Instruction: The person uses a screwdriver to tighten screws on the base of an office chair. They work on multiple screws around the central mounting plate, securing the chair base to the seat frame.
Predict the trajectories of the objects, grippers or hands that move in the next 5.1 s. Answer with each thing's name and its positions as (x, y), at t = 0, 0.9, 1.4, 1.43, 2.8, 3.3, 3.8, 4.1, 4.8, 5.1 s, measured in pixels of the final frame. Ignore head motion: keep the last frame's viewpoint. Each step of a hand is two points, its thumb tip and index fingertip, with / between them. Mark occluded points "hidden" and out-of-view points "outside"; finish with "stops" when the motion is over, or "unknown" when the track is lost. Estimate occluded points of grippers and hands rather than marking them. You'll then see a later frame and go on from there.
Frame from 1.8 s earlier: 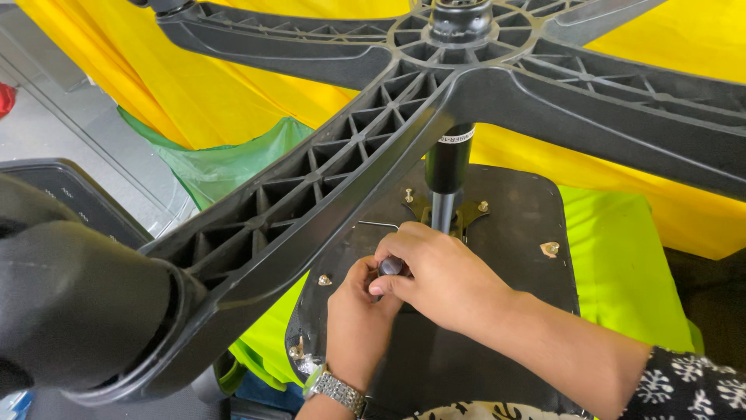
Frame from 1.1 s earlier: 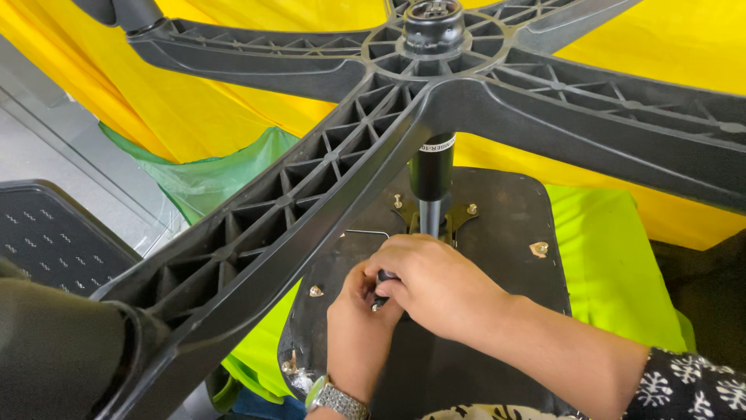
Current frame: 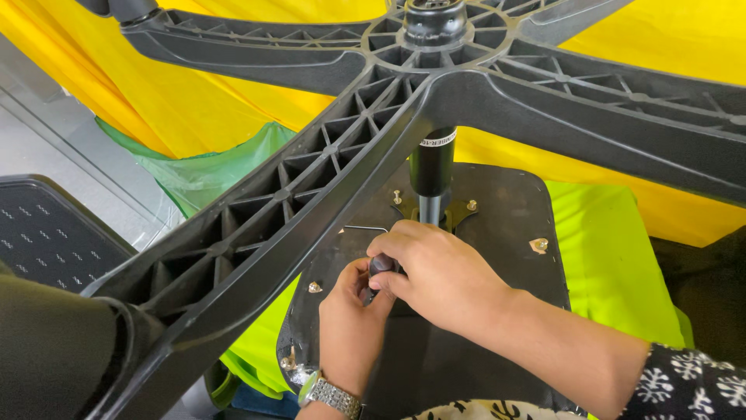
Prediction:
left hand: (391, 284)/(373, 266) (388, 285)/(378, 272) (392, 282)/(379, 268) (391, 283)/(378, 267) (379, 325)/(372, 294) (383, 339)/(368, 293) (381, 344)/(373, 298) (378, 350)/(371, 298) (372, 348)/(371, 303) (372, 347)/(372, 303)
right hand: (382, 284)/(379, 261) (377, 290)/(370, 255) (374, 283)/(361, 251) (374, 282)/(364, 253) (385, 262)/(378, 232) (373, 263)/(368, 224) (371, 270)/(361, 244) (368, 269)/(355, 246) (379, 266)/(358, 233) (371, 268)/(367, 239)

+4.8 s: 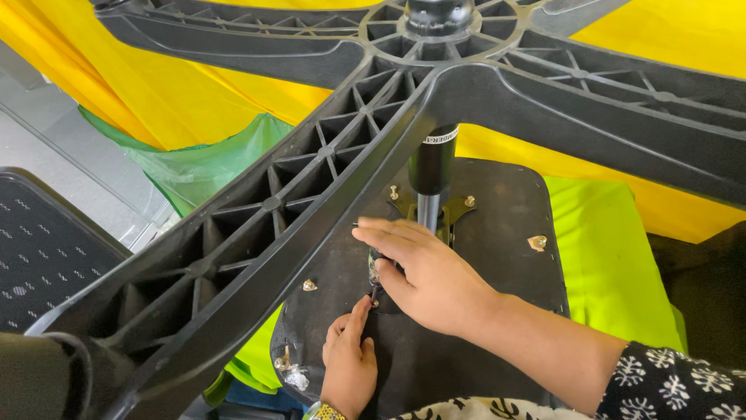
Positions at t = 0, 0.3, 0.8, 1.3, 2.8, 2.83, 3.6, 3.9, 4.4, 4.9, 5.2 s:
left hand: (367, 345)/(366, 300) (367, 344)/(368, 300) (382, 309)/(370, 295) (371, 304)/(368, 298) stops
right hand: (377, 264)/(356, 230) (368, 266)/(364, 236) (376, 270)/(364, 233) (382, 267)/(361, 222) (377, 265)/(367, 229) (376, 265)/(366, 232) (369, 270)/(366, 247) (375, 261)/(358, 226) (373, 266)/(364, 225) (375, 271)/(368, 240) (377, 268)/(363, 225)

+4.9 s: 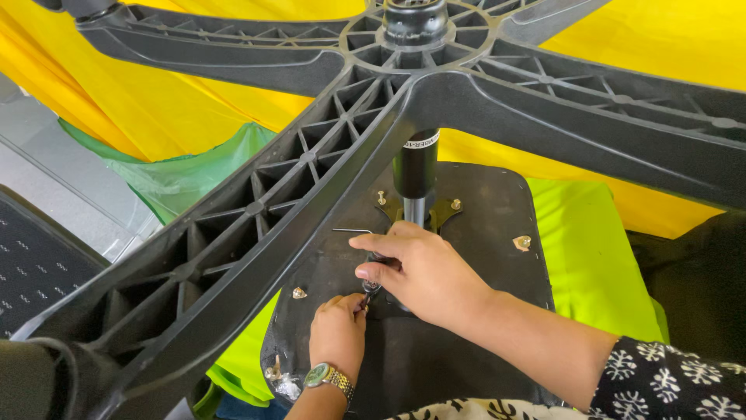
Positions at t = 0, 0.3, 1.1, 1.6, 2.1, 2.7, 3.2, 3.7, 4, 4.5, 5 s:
right hand: (366, 274)/(358, 244) (367, 271)/(352, 230) (362, 274)/(352, 225) (363, 269)/(340, 230) (359, 276)/(345, 232) (358, 283)/(347, 238) (359, 280)/(345, 241) (363, 278)/(351, 238) (359, 274)/(343, 236) (363, 276)/(356, 247) (353, 272)/(348, 247)

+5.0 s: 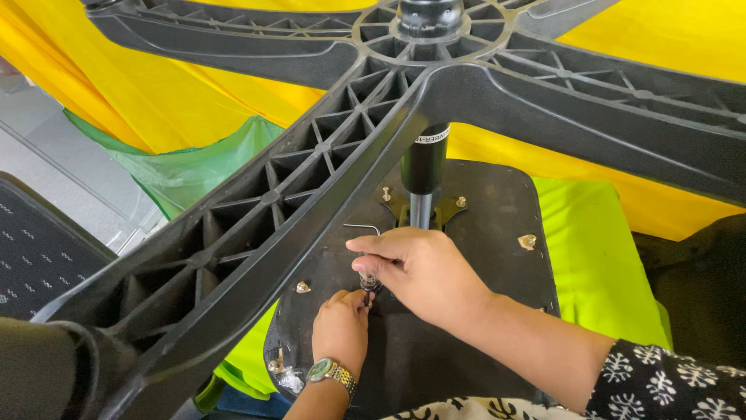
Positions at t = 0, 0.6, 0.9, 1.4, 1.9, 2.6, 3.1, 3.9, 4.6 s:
left hand: (366, 304)/(368, 299) (366, 305)/(367, 297) (364, 304)/(366, 297) (363, 307)/(365, 298) (371, 325)/(363, 283) (372, 340)/(357, 286) (363, 341)/(353, 290) (359, 337)/(354, 291) (365, 337)/(365, 291)
right hand: (357, 267)/(352, 242) (370, 270)/(362, 241) (364, 255)/(350, 230) (357, 279)/(352, 224) (364, 267)/(356, 236) (361, 265)/(360, 241) (372, 271)/(355, 228) (363, 268)/(352, 229) (361, 265)/(352, 240)

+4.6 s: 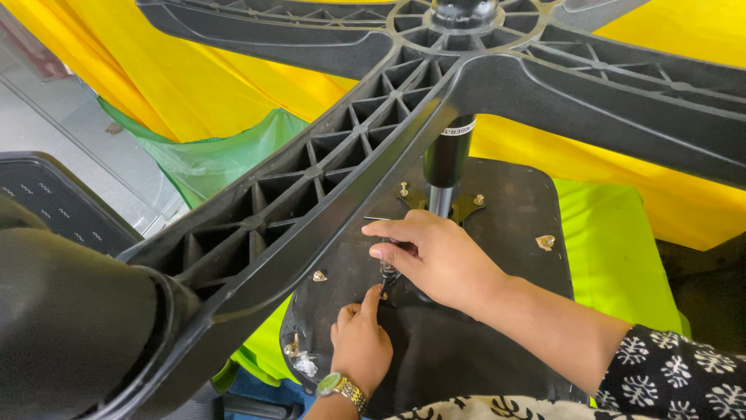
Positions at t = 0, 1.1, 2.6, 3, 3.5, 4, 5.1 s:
left hand: (376, 330)/(378, 286) (392, 279)/(388, 274) (399, 271)/(386, 256) (398, 280)/(381, 257) (401, 280)/(387, 269) (389, 283)/(383, 280) (383, 307)/(380, 281)
right hand: (376, 256)/(368, 231) (386, 260)/(372, 237) (391, 264)/(390, 239) (389, 266)/(383, 241) (389, 270)/(381, 253) (390, 263)/(376, 241) (390, 253)/(382, 227)

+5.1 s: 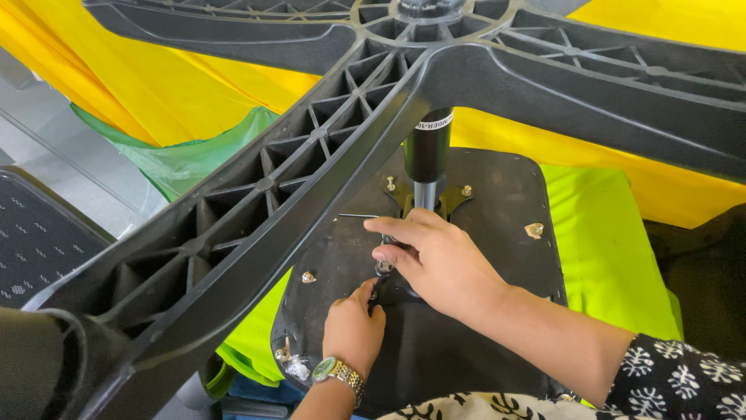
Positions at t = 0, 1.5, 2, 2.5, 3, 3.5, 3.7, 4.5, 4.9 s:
screwdriver with dark patterned handle: (385, 259) (387, 259) (385, 265) (387, 257) (434, 246) (489, 243) (501, 248) (513, 251) (510, 253)
left hand: (379, 307)/(376, 281) (368, 310)/(368, 284) (375, 294)/(368, 286) (366, 297)/(368, 286) (361, 292)/(356, 284) (358, 294)/(353, 283) (358, 297)/(358, 281) (455, 300)/(450, 295) (454, 301)/(449, 294)
right hand: (381, 255)/(372, 228) (383, 242)/(386, 229) (381, 259)/(381, 235) (378, 262)/(404, 243) (437, 235)/(450, 226) (495, 230)/(500, 213) (507, 237)/(509, 217) (523, 239)/(524, 217) (522, 245)/(519, 221)

